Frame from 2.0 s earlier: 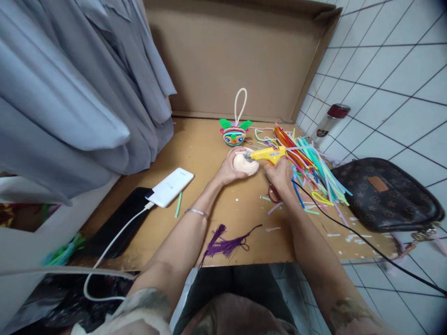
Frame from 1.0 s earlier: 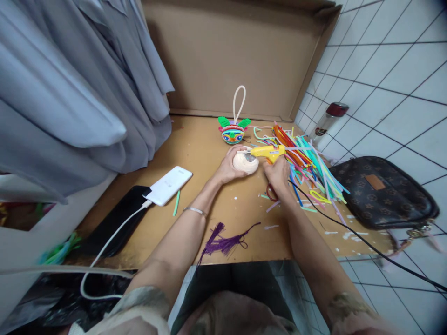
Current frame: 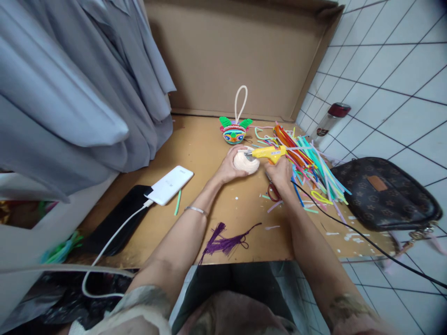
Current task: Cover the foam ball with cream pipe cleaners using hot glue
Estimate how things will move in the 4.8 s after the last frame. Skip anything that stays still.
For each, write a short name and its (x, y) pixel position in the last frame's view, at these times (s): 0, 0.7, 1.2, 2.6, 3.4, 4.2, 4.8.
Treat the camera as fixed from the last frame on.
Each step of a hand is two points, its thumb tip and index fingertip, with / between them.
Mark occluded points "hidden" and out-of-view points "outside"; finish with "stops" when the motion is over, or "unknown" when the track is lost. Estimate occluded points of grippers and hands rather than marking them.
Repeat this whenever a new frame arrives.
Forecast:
yellow hot glue gun: (270, 153) (271, 153) (271, 152) (270, 151) (273, 160) (277, 165) (281, 170)
right hand: (266, 162)/(271, 159) (266, 162)/(271, 160) (267, 162)/(269, 160) (267, 160)/(272, 158) (273, 165)/(279, 167) (261, 153)/(258, 156) (256, 156)/(253, 160)

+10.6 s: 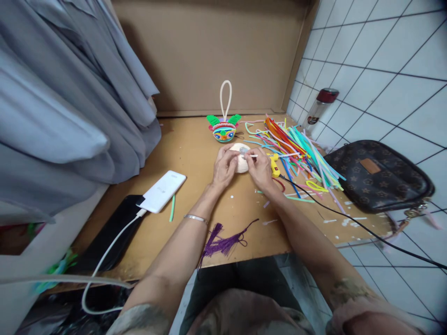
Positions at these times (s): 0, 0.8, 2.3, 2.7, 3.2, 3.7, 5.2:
foam ball wrapped in cream pipe cleaners: (240, 158) (234, 155) (228, 159) (232, 159) (238, 162) (238, 164) (239, 160)
yellow hot glue gun: (274, 164) (274, 164) (263, 151) (277, 155) stops
left hand: (237, 158)/(239, 154) (243, 163)/(229, 148) (235, 166)/(218, 152) (238, 168)/(224, 152) (244, 175)/(234, 155) (245, 177)/(241, 158) (245, 173)/(238, 155)
right hand: (245, 154)/(245, 159) (239, 159)/(238, 149) (270, 162)/(275, 149) (286, 162)/(288, 155) (249, 155)/(243, 146) (245, 155)/(234, 151) (243, 155)/(236, 150)

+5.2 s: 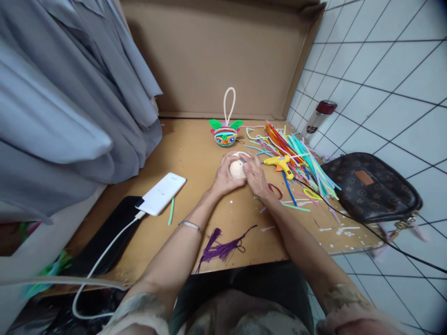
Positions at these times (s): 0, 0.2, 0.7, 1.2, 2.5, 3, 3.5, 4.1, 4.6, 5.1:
yellow hot glue gun: (279, 163) (279, 163) (279, 163) (279, 163) (274, 149) (264, 149) stops
left hand: (244, 180)/(239, 161) (244, 179)/(239, 160) (240, 174)/(231, 157) (245, 174)/(233, 157) (238, 174)/(228, 157) (240, 177)/(233, 156) stops
right hand: (244, 163)/(236, 156) (245, 163)/(237, 156) (240, 165)/(241, 156) (238, 170)/(228, 164) (273, 159)/(279, 152) (264, 159)/(269, 152) stops

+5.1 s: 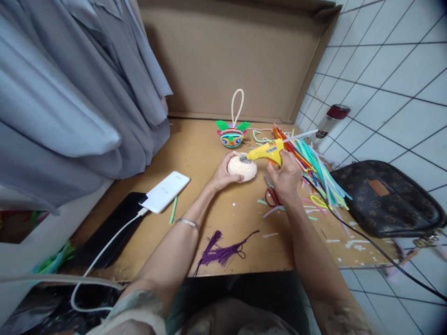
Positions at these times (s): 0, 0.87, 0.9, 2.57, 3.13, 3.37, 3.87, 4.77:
yellow hot glue gun: (267, 151) (268, 150) (268, 150) (277, 167) (287, 173) stops
left hand: (243, 178)/(239, 157) (243, 178)/(240, 156) (243, 178)/(240, 156) (244, 181)/(242, 158) (248, 185)/(251, 163) (247, 185)/(250, 162) stops
right hand: (271, 163)/(273, 155) (272, 163)/(273, 154) (272, 163)/(273, 154) (277, 172)/(285, 171) (253, 164)/(250, 167) (259, 161)/(256, 166) (256, 164)/(254, 169) (251, 166)/(249, 172)

